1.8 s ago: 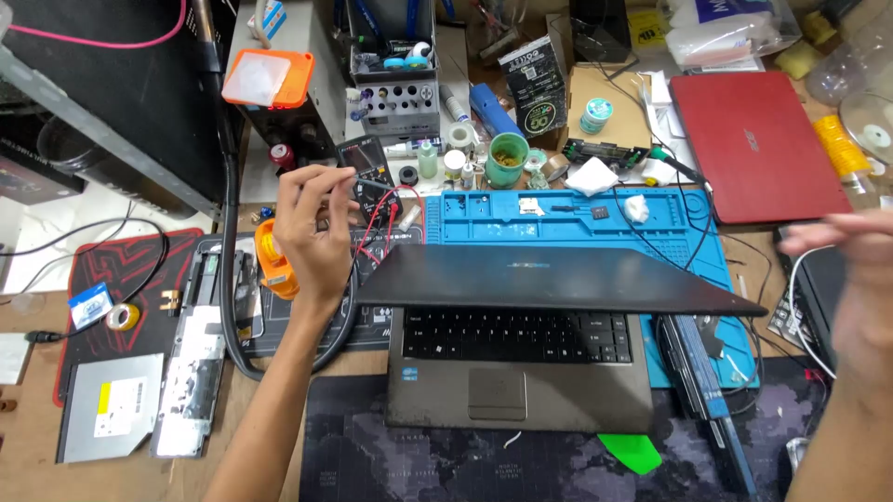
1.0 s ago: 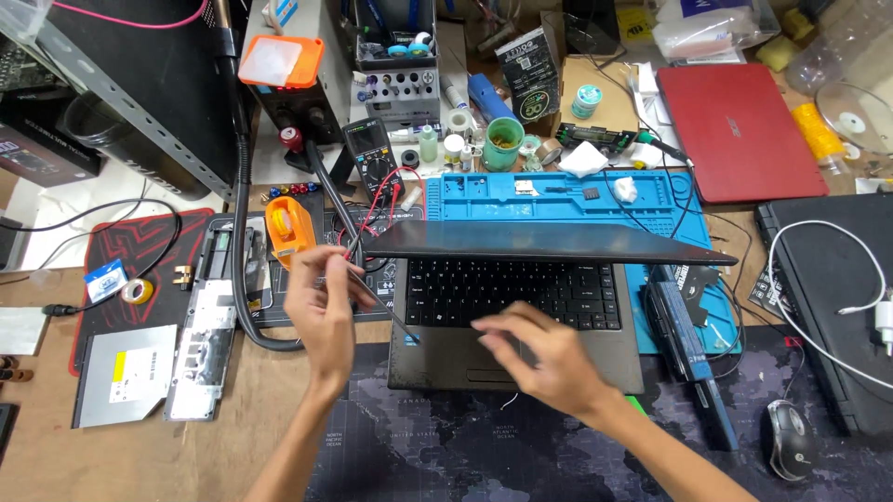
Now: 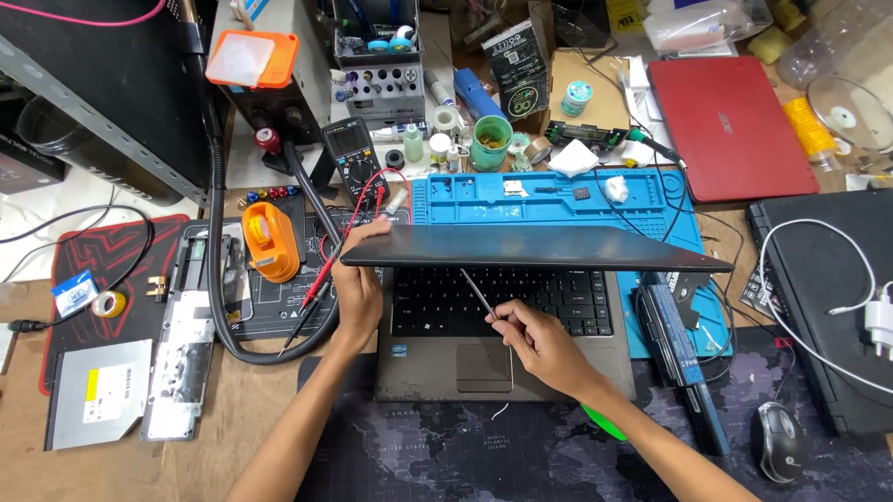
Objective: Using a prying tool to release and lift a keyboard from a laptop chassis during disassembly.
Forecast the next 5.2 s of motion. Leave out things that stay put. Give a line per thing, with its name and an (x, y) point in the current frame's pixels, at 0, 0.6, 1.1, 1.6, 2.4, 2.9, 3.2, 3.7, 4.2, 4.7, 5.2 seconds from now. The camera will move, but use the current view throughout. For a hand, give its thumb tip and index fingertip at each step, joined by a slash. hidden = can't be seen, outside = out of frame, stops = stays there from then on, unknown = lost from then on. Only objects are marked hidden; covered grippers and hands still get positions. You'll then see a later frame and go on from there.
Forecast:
grey-black Acer laptop: (502, 275) (501, 249) stops
thin metal prying tool: (483, 300) (480, 294) (536, 288) (634, 245) (566, 318) (580, 309) (596, 227) (588, 238) (553, 240) (508, 236) (516, 233)
left hand: (362, 241)/(394, 231) (359, 200)/(382, 188) (389, 209)/(363, 198) (525, 289)/(527, 264) (516, 268)/(522, 261) (518, 271)/(523, 261) (514, 273)/(513, 259) (455, 273)/(460, 255) (451, 274)/(458, 258) stops
right hand: (497, 328)/(492, 325) (497, 329)/(493, 326) (517, 312)/(513, 300) (599, 248)/(600, 244) (557, 288)/(552, 289) (564, 277)/(555, 282) (568, 240)/(562, 239) (570, 241)/(564, 241) (528, 246)/(523, 240) (483, 246)/(479, 241) (487, 242)/(484, 239)

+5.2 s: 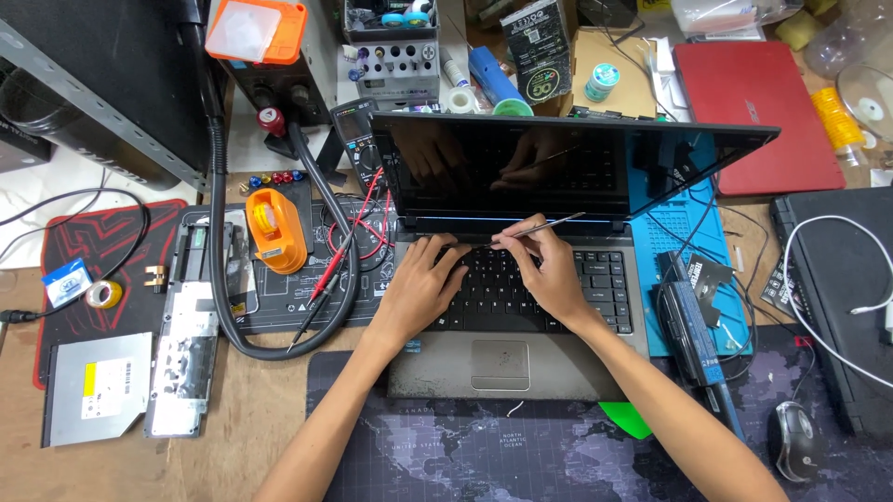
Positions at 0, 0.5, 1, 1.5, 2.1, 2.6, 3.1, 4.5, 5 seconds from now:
thin metal prying tool: (537, 229) (538, 229) (536, 230) (537, 231) (538, 231) (542, 231) (543, 231) (504, 321) (539, 310)
right hand: (506, 238)/(503, 234) (506, 238)/(503, 234) (505, 240)/(503, 235) (506, 241)/(502, 236) (508, 242)/(504, 236) (512, 242)/(508, 236) (515, 242)/(510, 235) (507, 294)/(492, 291) (528, 284)/(524, 283)

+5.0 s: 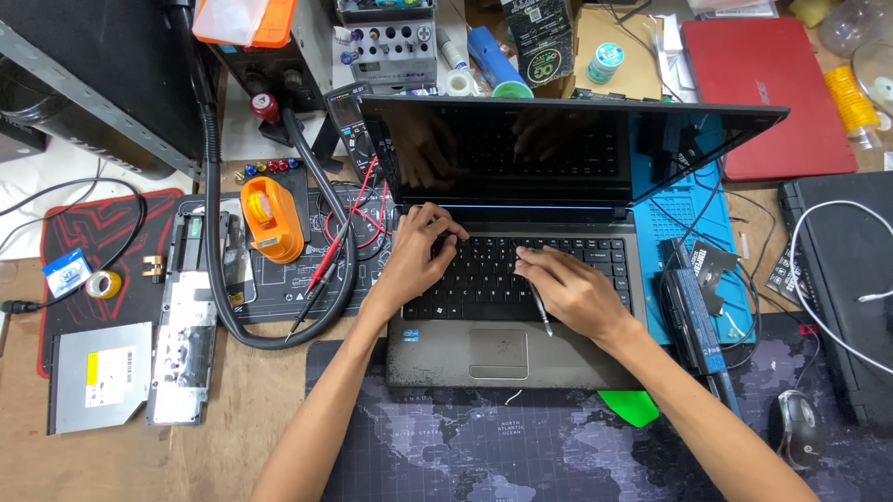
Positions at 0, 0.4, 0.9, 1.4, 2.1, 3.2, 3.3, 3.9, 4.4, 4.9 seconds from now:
thin metal prying tool: (537, 297) (548, 280) (516, 302) (550, 219) (566, 212) (512, 235) (511, 236) (466, 301) (457, 298) (500, 203)
left hand: (453, 242)/(464, 241) (451, 240)/(463, 241) (452, 241)/(464, 241) (451, 242)/(465, 241) (449, 243)/(463, 242) (422, 253)/(437, 241) (423, 252)/(439, 240) (434, 248)/(450, 241) stops
right hand: (526, 271)/(521, 270) (540, 265)/(529, 266) (523, 275)/(514, 274) (532, 230)/(524, 231) (541, 222)/(536, 222) (485, 234)/(483, 232) (483, 235)/(481, 234) (472, 271)/(462, 269) (470, 271)/(455, 268) (477, 220)/(472, 218)

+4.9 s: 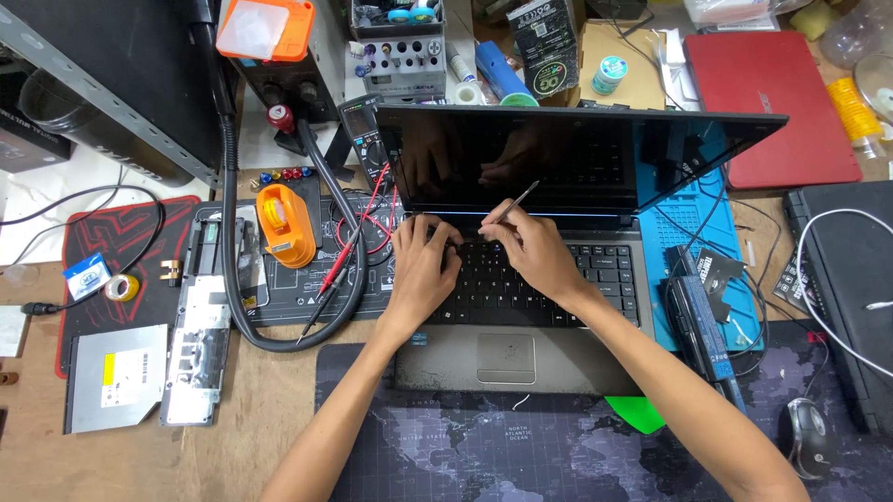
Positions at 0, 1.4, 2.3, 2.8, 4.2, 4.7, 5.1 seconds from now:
thin metal prying tool: (509, 209) (540, 202) (562, 215) (558, 214) (483, 228) (457, 236) (405, 222)
left hand: (450, 253)/(457, 245) (472, 260)/(476, 242) (516, 250)/(493, 245) (517, 249)/(493, 246) (407, 257)/(399, 226) stops
right hand: (486, 225)/(482, 223) (514, 218)/(513, 221) (532, 227)/(531, 226) (528, 225)/(527, 225) (455, 239)/(451, 233) (432, 242)/(430, 239) (413, 242)/(411, 240)

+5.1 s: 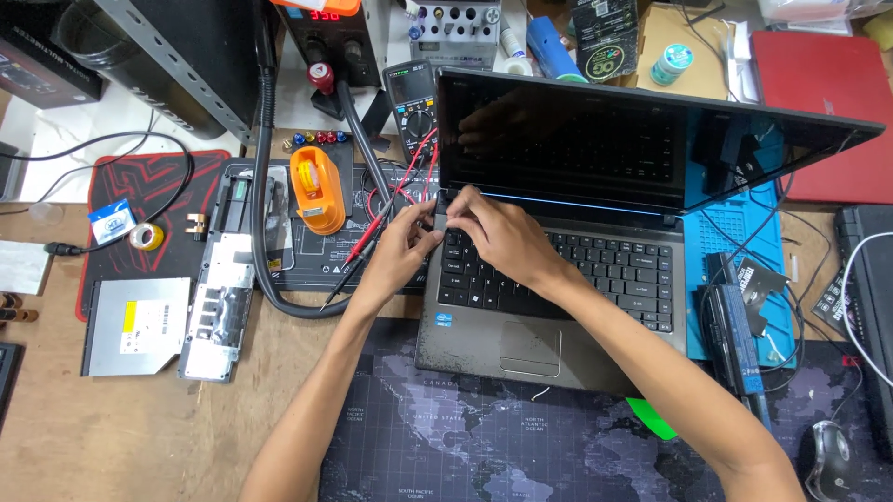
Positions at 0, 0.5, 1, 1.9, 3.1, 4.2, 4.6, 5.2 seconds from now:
thin metal prying tool: (447, 200) (382, 176) (428, 210) (478, 294) (492, 176) (545, 192) (550, 214) (500, 243)
left hand: (437, 235)/(435, 202) (439, 238)/(436, 216) (437, 240)/(441, 219) (437, 241)/(452, 219) stops
right hand: (455, 221)/(453, 219) (408, 204)/(414, 200) (453, 212)/(449, 208) (477, 264)/(467, 261) (471, 198)/(474, 196) (514, 205)/(514, 203) (519, 222)/(516, 220) (472, 250)/(468, 242)

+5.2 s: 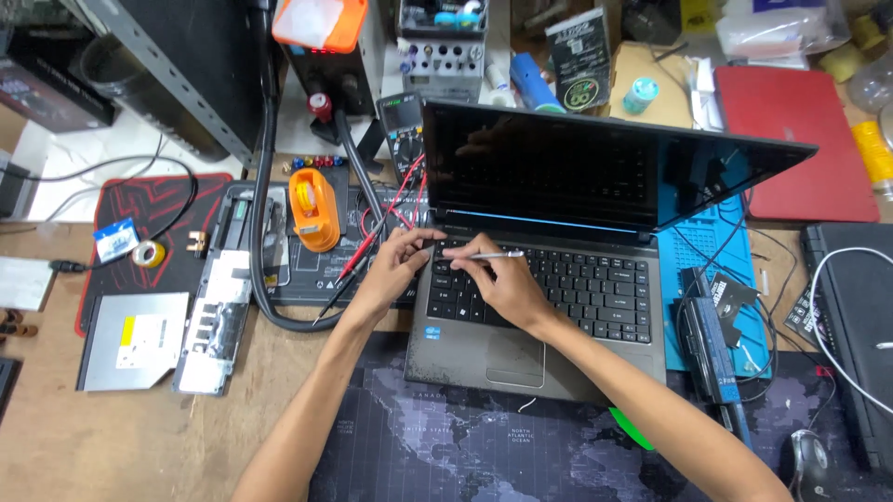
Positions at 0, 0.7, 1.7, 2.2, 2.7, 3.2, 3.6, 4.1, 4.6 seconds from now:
thin metal prying tool: (483, 257) (460, 260) (408, 224) (460, 243) (572, 248) (576, 244) (577, 243) (577, 239) (585, 247)
left hand: (425, 256)/(441, 234) (424, 256)/(442, 234) (431, 257)/(440, 247) (431, 257)/(441, 235) (430, 258)/(442, 231) (430, 258)/(447, 234) (448, 256)/(446, 234) (447, 248)/(445, 233) (450, 244)/(448, 229)
right hand: (457, 263)/(453, 257) (448, 261)/(446, 262) (427, 243)/(426, 239) (481, 256)/(478, 260) (577, 267)/(600, 275) (575, 261)/(598, 271) (571, 264)/(596, 273) (569, 262)/(596, 268) (577, 262)/(606, 272)

